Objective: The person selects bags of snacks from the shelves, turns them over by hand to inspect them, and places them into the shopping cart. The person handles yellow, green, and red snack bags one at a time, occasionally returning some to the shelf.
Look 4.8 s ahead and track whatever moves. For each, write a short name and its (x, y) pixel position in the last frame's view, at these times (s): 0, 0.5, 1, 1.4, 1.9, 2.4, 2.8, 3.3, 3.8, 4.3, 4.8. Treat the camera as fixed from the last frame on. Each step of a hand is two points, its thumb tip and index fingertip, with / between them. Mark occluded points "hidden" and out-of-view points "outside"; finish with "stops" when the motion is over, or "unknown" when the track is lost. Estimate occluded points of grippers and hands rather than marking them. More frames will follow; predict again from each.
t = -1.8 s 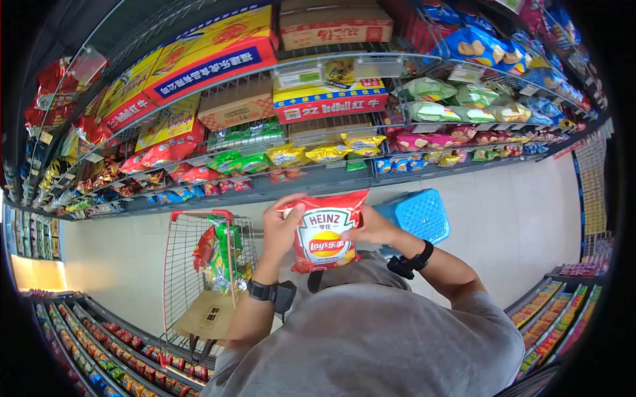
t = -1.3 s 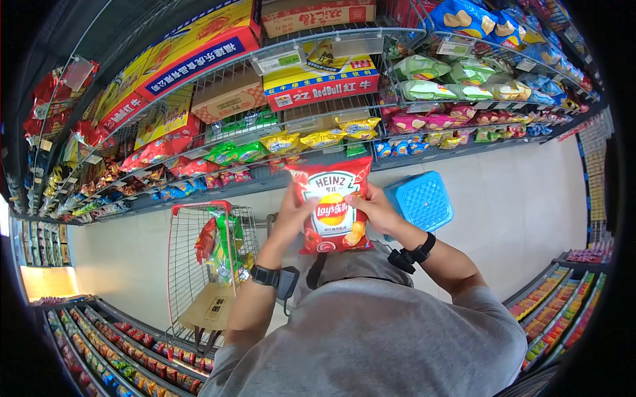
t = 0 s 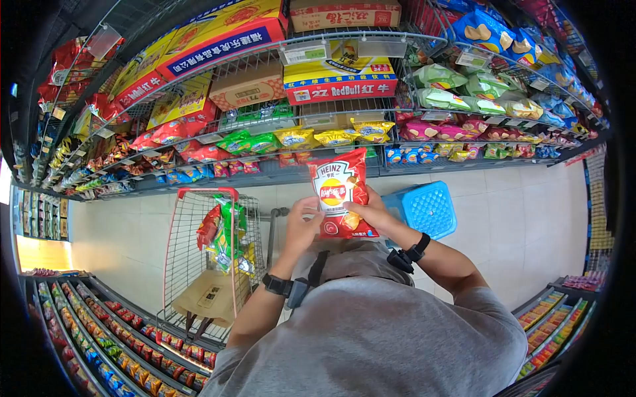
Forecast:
red Lay's Heinz chip bag: (341, 196) (305, 186) (335, 203) (325, 204) (328, 203) (327, 201) (324, 201) (327, 210) (296, 207) (227, 230) (231, 249)
left hand: (325, 215)/(312, 195) (312, 198)/(298, 183) (331, 220)/(316, 191) (315, 203)/(309, 193) (316, 202)/(313, 194) (314, 202)/(311, 196) (313, 200)/(311, 194) (314, 212)/(307, 200) (271, 229)/(258, 216) (194, 240)/(194, 235) (197, 251)/(198, 253)
right hand: (345, 204)/(349, 187) (340, 213)/(337, 180) (350, 192)/(350, 178) (344, 211)/(339, 187) (346, 201)/(338, 196) (343, 210)/(336, 197) (343, 213)/(338, 196) (338, 204)/(332, 197) (275, 210)/(277, 197) (203, 233)/(201, 220) (205, 246)/(210, 242)

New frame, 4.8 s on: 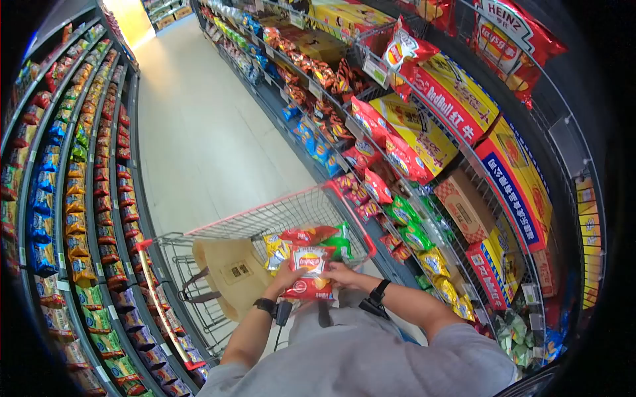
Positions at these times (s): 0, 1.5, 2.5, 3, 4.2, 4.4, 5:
red Lay's Heinz chip bag: (309, 273) (293, 262) stops
red Lay's Heinz chip bag: (406, 55) (405, 170) (454, 349) (443, 373) (438, 358) stops
left hand: (307, 269)/(297, 261) outside (461, 359)/(477, 329) (462, 369)/(464, 363) (445, 366)/(447, 351) stops
right hand: (320, 274)/(321, 269) (466, 145)/(459, 140) (487, 352)/(488, 348) (456, 384)/(462, 370) (451, 375)/(449, 362) (454, 376)/(452, 363) (457, 375)/(453, 364)

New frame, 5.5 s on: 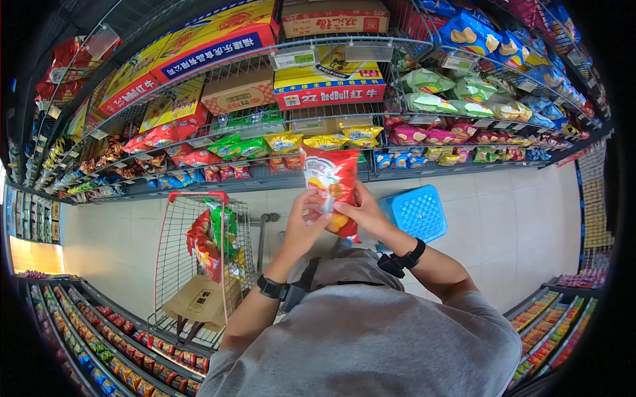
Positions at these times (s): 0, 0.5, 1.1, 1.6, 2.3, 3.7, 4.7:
red Lay's Heinz chip bag: (332, 191) (319, 198) (329, 210) (330, 212) (327, 208) (300, 218) (211, 241)
left hand: (328, 216)/(315, 192) (318, 214)/(309, 196) (328, 221)/(317, 197) (326, 220)/(312, 195) (317, 211)/(309, 195) (271, 219)/(270, 212) (185, 244)/(190, 245)
right hand: (337, 203)/(342, 180) (346, 201)/(349, 174) (347, 199)/(347, 182) (351, 198)/(350, 179) (340, 211)/(337, 194) (296, 216)/(295, 205) (189, 237)/(198, 230)

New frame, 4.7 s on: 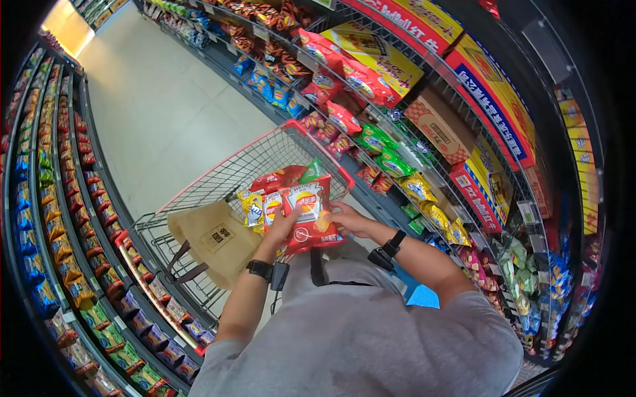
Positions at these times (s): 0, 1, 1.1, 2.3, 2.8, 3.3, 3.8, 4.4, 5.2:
red Lay's Heinz chip bag: (309, 214) (283, 219) stops
coral red Bugles snack bag: (370, 82) (363, 82) (363, 81) (369, 223) (418, 257) (441, 283) (436, 286) (447, 280) (441, 286)
left hand: (300, 208)/(292, 205) (349, 92)/(348, 84) (352, 92)/(350, 84) (371, 191)/(369, 187) (436, 253)/(432, 233) (459, 292)/(457, 277) (456, 298)/(452, 281) (452, 306)/(457, 285) (454, 304)/(455, 282)
right hand: (324, 215)/(325, 206) (386, 92)/(390, 87) (388, 91)/(391, 87) (392, 236)/(391, 205) (443, 272)/(446, 255) (467, 302)/(465, 286) (464, 306)/(461, 291) (465, 302)/(469, 289) (468, 308)/(471, 292)

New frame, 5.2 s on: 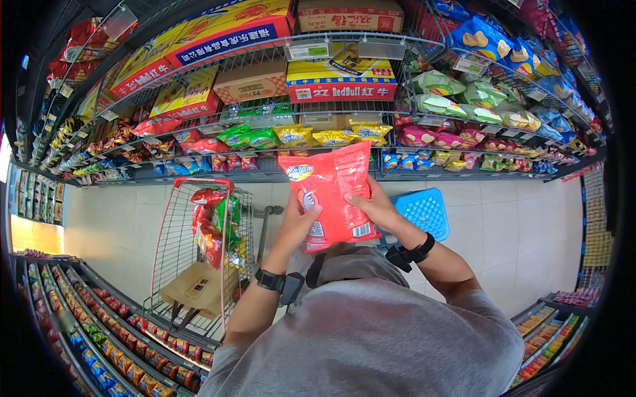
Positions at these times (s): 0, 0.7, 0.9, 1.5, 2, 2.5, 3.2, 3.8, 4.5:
coral red Bugles snack bag: (332, 197) (330, 196) (331, 201) (330, 205) (330, 204) (330, 204) (329, 205) (328, 192) (257, 213)
left hand: (321, 206)/(308, 185) (320, 197)/(310, 181) (312, 192)/(307, 184) (310, 195)/(309, 188) (310, 195)/(308, 187) (310, 195)/(309, 187) (310, 194)/(308, 185) (314, 208)/(299, 193) (221, 217)/(230, 214)
right hand: (346, 197)/(348, 175) (345, 192)/(345, 174) (346, 190)/(340, 183) (342, 196)/(336, 189) (341, 197)/(335, 188) unknown

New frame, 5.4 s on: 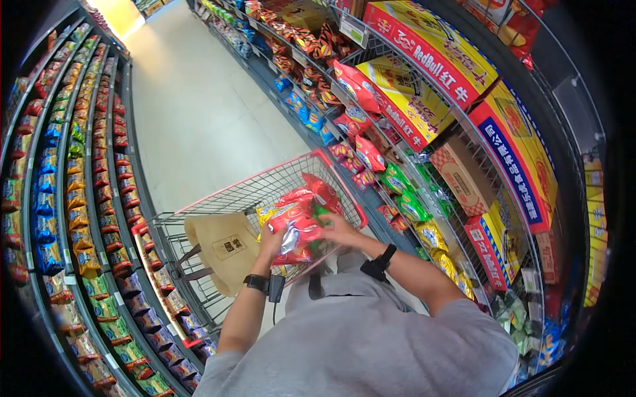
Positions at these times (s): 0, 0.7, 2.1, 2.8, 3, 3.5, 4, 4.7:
coral red Bugles snack bag: (294, 225) (281, 208) stops
coral red Bugles snack bag: (358, 86) (355, 84) (390, 244) (397, 316) (394, 310) (344, 252) (326, 253) (323, 241)
left hand: (286, 225)/(273, 221) (327, 176)/(329, 168) (395, 232)/(394, 217) (419, 319)/(417, 303) (410, 308)/(407, 293) (342, 284)/(337, 251) (312, 271)/(306, 242) (306, 230)/(314, 226)
right hand: (319, 230)/(321, 214) (370, 94)/(372, 92) (413, 255)/(413, 241) (428, 333)/(423, 319) (421, 327)/(419, 314) (343, 306)/(364, 270) (351, 271)/(362, 243) (336, 259)/(330, 248)

